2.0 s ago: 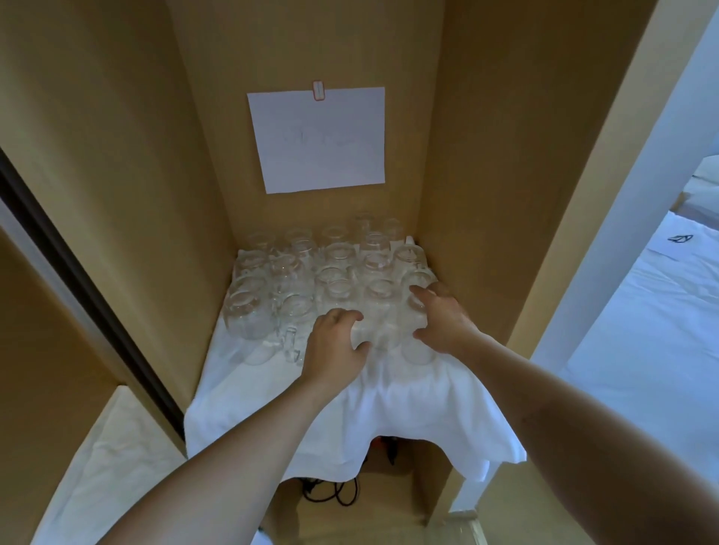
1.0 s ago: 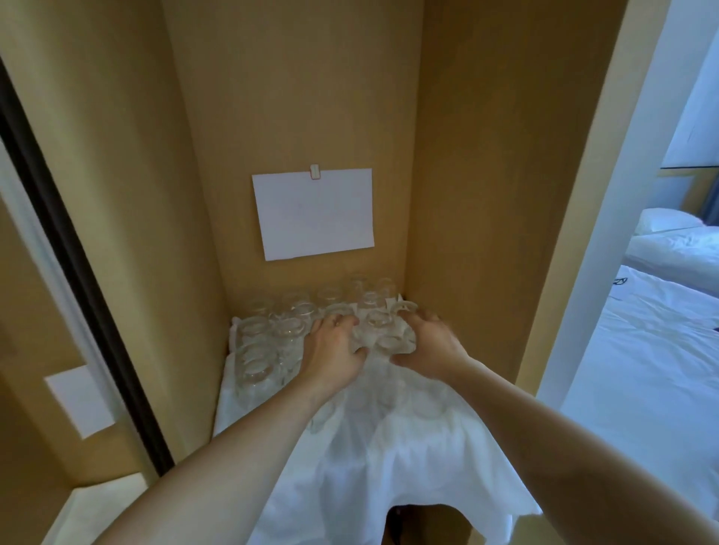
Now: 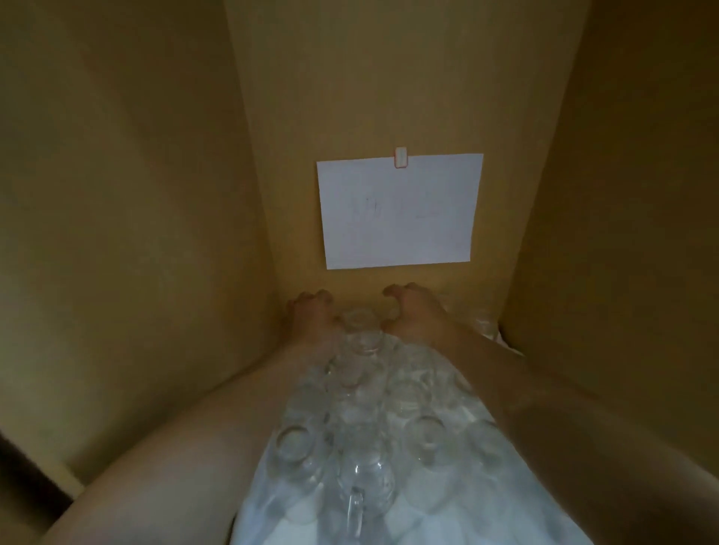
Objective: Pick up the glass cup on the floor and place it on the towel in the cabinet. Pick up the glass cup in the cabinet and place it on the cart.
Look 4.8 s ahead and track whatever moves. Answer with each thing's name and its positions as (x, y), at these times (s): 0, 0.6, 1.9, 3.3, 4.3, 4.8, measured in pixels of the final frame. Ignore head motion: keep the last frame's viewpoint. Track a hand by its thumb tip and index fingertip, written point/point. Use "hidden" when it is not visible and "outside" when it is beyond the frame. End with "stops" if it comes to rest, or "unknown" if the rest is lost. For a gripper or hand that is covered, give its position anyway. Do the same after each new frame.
dimpled glass mug: hidden hidden (321, 239) (453, 453) hidden hidden
dimpled glass mug: (358, 321) (339, 314) (385, 246) outside hidden hidden
left hand: (340, 320)/(329, 305) (341, 328)/(320, 308) (330, 240)/(319, 206) (506, 474)/(419, 363) unknown
right hand: (380, 326)/(384, 291) (337, 328)/(344, 313) (369, 243)/(396, 201) outside unknown

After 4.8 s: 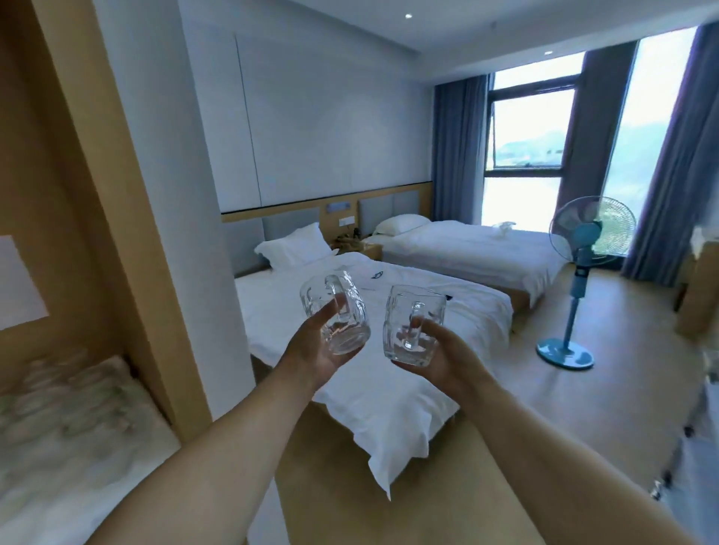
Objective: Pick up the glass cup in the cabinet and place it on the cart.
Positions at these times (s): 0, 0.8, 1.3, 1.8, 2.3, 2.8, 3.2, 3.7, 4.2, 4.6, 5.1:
dimpled glass mug: (336, 312) (484, 294) (530, 312) (582, 306) (633, 315) (699, 322) outside outside outside outside outside
dimpled glass mug: (412, 326) (540, 312) (576, 325) (629, 316) (679, 333) outside outside outside outside outside outside
left hand: (347, 305)/(350, 306) (489, 276)/(497, 287) (539, 295)/(537, 302) (599, 289)/(590, 297) (650, 299)/(639, 305) (707, 304)/(704, 315) outside outside outside outside outside
right hand: (408, 325)/(404, 323) (527, 292)/(529, 296) (561, 302)/(567, 309) (621, 294)/(620, 304) (671, 310)/(671, 322) outside outside outside outside outside outside

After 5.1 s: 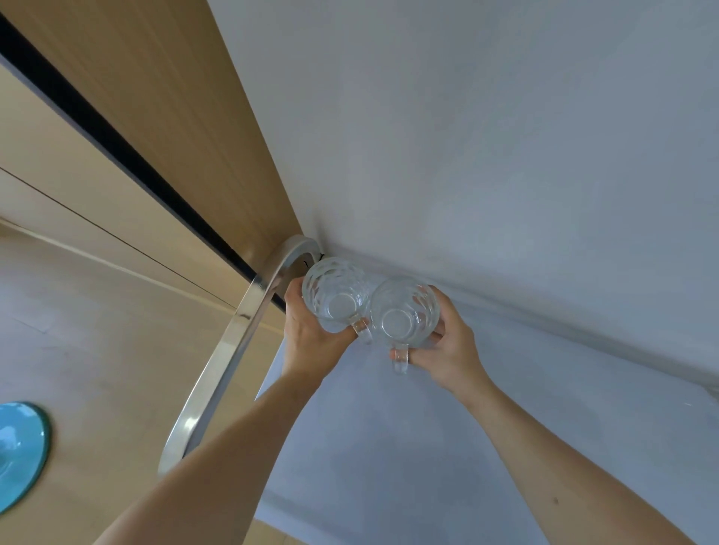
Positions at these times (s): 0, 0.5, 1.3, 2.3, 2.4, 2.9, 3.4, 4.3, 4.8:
dimpled glass mug: (336, 293) (335, 296) (345, 306) (345, 306) (345, 306) hidden hidden hidden hidden
dimpled glass mug: (402, 314) (402, 312) (399, 316) (387, 410) (387, 410) (387, 410) hidden hidden hidden
left hand: (372, 319)/(325, 280) (370, 327)/(321, 284) (340, 337)/(310, 274) (424, 525)/(396, 294) outside/(462, 364) unknown
right hand: (391, 358)/(413, 290) (393, 360)/(412, 291) (400, 365)/(419, 296) outside/(693, 448) outside unknown

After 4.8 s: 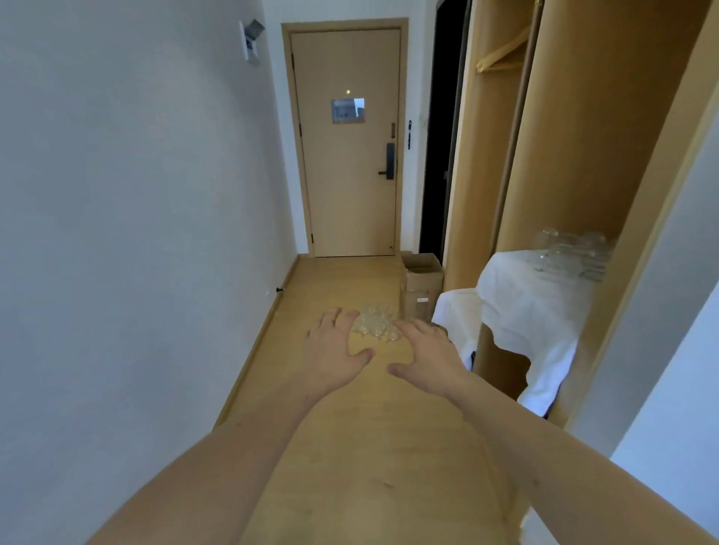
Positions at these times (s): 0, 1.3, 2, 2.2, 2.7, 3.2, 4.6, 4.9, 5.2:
dimpled glass mug: hidden hidden hidden hidden (662, 255) (662, 255) (689, 260) (694, 271) (688, 259)
left hand: (373, 348)/(355, 309) (434, 269)/(431, 250) (479, 253)/(477, 238) (491, 250)/(491, 235) (523, 233)/(534, 218) (546, 228)/(563, 218) (681, 262)/(696, 258) (679, 274)/(690, 273) (681, 263)/(689, 262)
right hand: (384, 366)/(394, 318) (439, 279)/(455, 258) (479, 263)/(497, 246) (491, 258)/(510, 242) (523, 239)/(549, 226) (550, 238)/(583, 227) (676, 264)/(718, 257) (683, 275)/(715, 266) (686, 263)/outside

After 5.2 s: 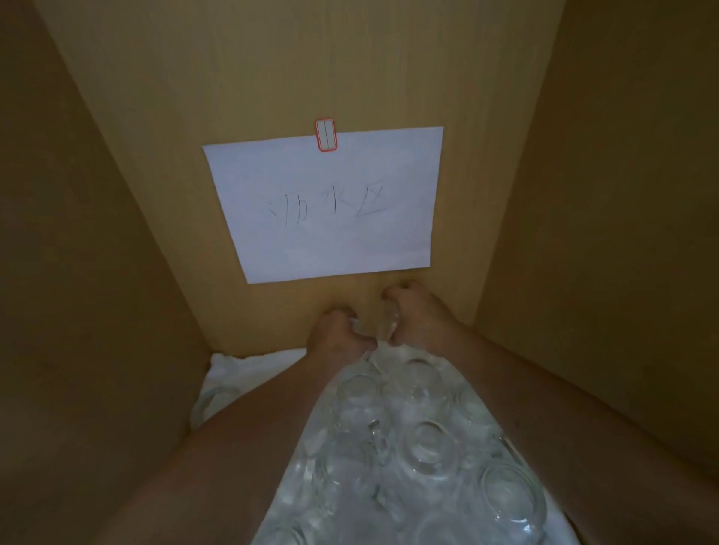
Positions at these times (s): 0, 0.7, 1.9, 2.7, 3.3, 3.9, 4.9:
dimpled glass mug: (361, 328) (323, 295) hidden hidden hidden hidden hidden
tall smooth drinking glass: (391, 317) (452, 258) hidden hidden hidden hidden hidden
left hand: (375, 345)/(366, 332) (341, 294)/(280, 249) unknown
right hand: (387, 344)/(380, 299) (419, 301)/(483, 225) unknown

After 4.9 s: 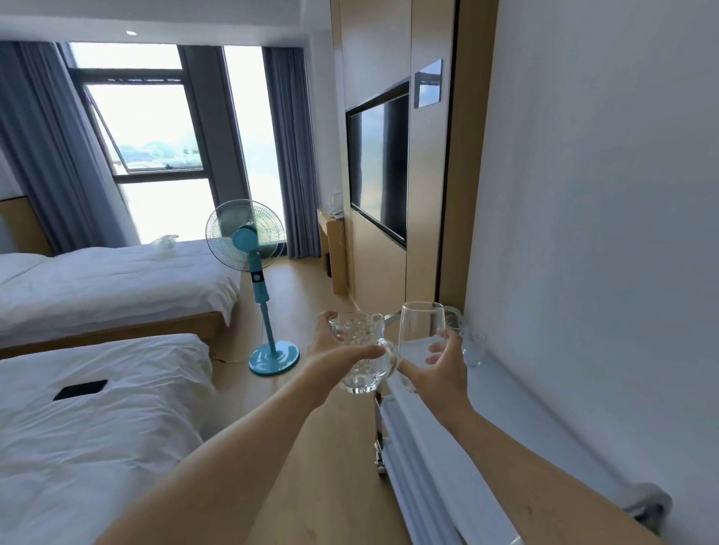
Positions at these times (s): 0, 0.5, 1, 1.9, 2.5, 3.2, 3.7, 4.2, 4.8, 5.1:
dimpled glass mug: (362, 352) (372, 345) (367, 313) (444, 336) (484, 374) (496, 369) (493, 363) stops
tall smooth drinking glass: (421, 339) (422, 336) (407, 315) (479, 341) (518, 381) (524, 380) (519, 376) (508, 369) (454, 349) (437, 359)
left hand: (386, 354)/(343, 313) (386, 351)/(355, 312) (371, 322)/(360, 287) (443, 341)/(447, 310) (481, 382)/(485, 352) (489, 377)/(497, 351) (489, 371)/(493, 343) (475, 356)/(487, 333) (437, 335)/(448, 318) (423, 347)/(434, 331)
right hand: (392, 355)/(436, 328) (397, 353)/(433, 333) (382, 325)/(418, 316) (452, 342)/(492, 345) (492, 378)/(530, 387) (498, 380)/(532, 383) (493, 375)/(526, 379) (483, 367)/(518, 372) (432, 348)/(464, 352) (414, 358)/(446, 362)

